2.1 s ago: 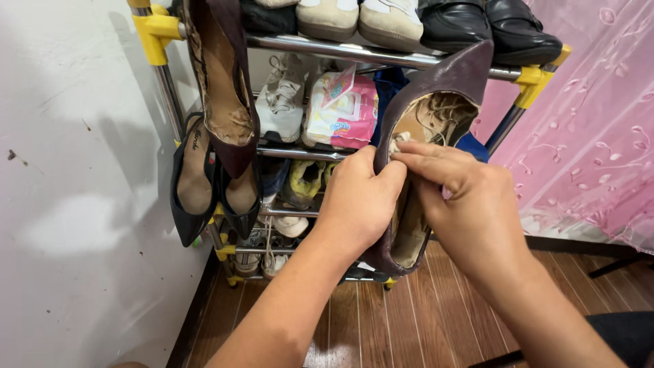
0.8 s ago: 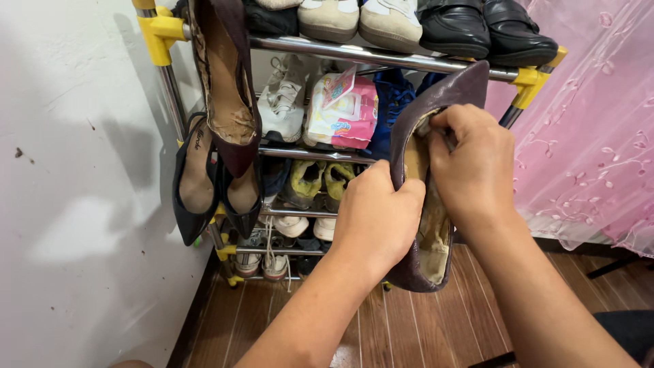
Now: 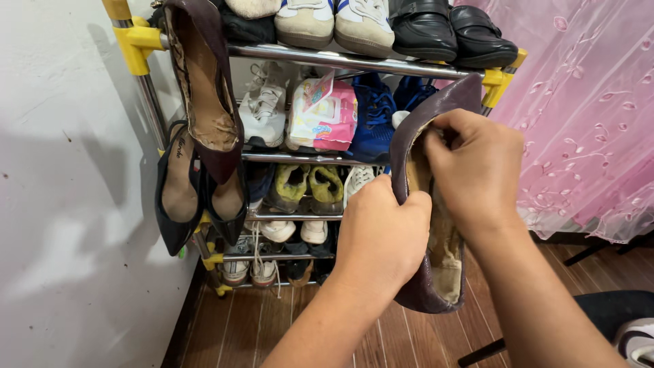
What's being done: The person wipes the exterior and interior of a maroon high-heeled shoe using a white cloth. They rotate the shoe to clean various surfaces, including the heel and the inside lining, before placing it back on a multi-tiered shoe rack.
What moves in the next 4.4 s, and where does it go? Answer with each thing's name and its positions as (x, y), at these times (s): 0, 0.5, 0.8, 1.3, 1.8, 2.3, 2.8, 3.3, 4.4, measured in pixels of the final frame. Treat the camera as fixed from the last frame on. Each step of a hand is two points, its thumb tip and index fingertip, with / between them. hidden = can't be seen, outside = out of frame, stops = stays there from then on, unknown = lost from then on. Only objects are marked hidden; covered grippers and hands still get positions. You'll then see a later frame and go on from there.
maroon high-heeled shoe: (427, 189) (442, 197) (455, 185) (426, 139) (444, 140) (440, 166) (438, 217) (448, 197) (446, 182)
crumpled white cloth: (414, 143) (424, 156) (426, 158) (429, 163) (431, 121) (439, 125) (435, 133) (431, 139) hidden
left hand: (417, 195)/(407, 205) (431, 201)/(418, 209) (444, 194)/(429, 204) (399, 145)/(392, 164) (417, 148)/(410, 152) (420, 173)/(406, 184) (427, 207)/(405, 223) (431, 185)/(414, 210) (434, 183)/(418, 200)
right hand: (430, 133)/(435, 122) (429, 161)/(432, 147) (466, 108)/(470, 95) (420, 171)/(413, 147) (436, 138)/(437, 123) (440, 140)/(443, 126) (438, 148)/(441, 136) (427, 155)/(427, 145) (453, 108)/(458, 95)

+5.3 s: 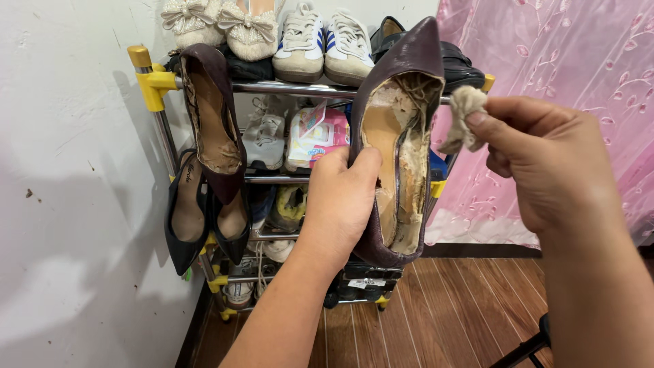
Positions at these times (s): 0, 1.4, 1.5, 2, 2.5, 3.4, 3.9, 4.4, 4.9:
maroon high-heeled shoe: (399, 148) (403, 143) (406, 147) (402, 163) (397, 167) (391, 203) (394, 187) (346, 137) (304, 115)
crumpled white cloth: (463, 118) (403, 87) (404, 91) (384, 127) (380, 127) (379, 165) (413, 148) (448, 131) (450, 131)
left hand: (373, 153)/(383, 176) (388, 150)/(389, 172) (386, 148)/(387, 174) (381, 156)/(385, 184) (376, 162)/(380, 189) (374, 186)/(372, 219) (377, 182)/(373, 207) (348, 158)/(336, 146) (331, 129)/(321, 128)
right hand: (475, 119)/(470, 106) (411, 98)/(412, 87) (410, 103)/(411, 92) (391, 129)/(390, 117) (388, 130)/(384, 116) (384, 165)/(386, 155) (393, 132)/(395, 131) (465, 124)/(460, 121) (463, 134)/(461, 127)

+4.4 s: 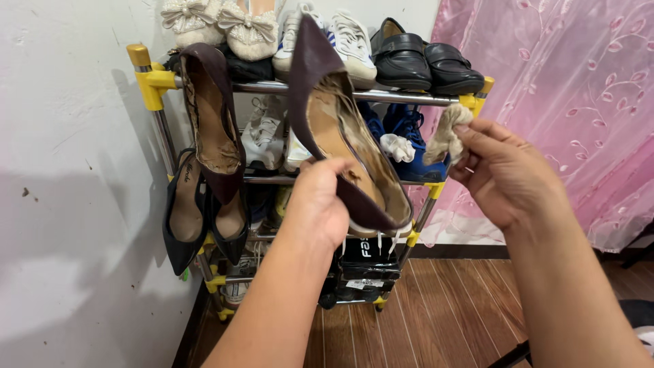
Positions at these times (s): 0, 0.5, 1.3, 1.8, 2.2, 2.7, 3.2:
maroon high-heeled shoe: (345, 138) (304, 115) (320, 108) (317, 115) (336, 116) (384, 106) (430, 124)
crumpled white cloth: (448, 133) (449, 133) (401, 134) (402, 138) (423, 130) (413, 130) (454, 140)
left hand: (347, 158)/(336, 146) (331, 130)/(320, 129) (362, 134)/(331, 119) (362, 144)/(332, 130) (343, 153)/(318, 133) (366, 162)/(337, 137) (417, 187)/(366, 123)
right hand: (465, 126)/(459, 123) (462, 135)/(460, 129) (407, 139)/(412, 131) (409, 144)/(411, 133) (434, 130)/(434, 122) (437, 128)/(419, 126) (462, 120)/(434, 107)

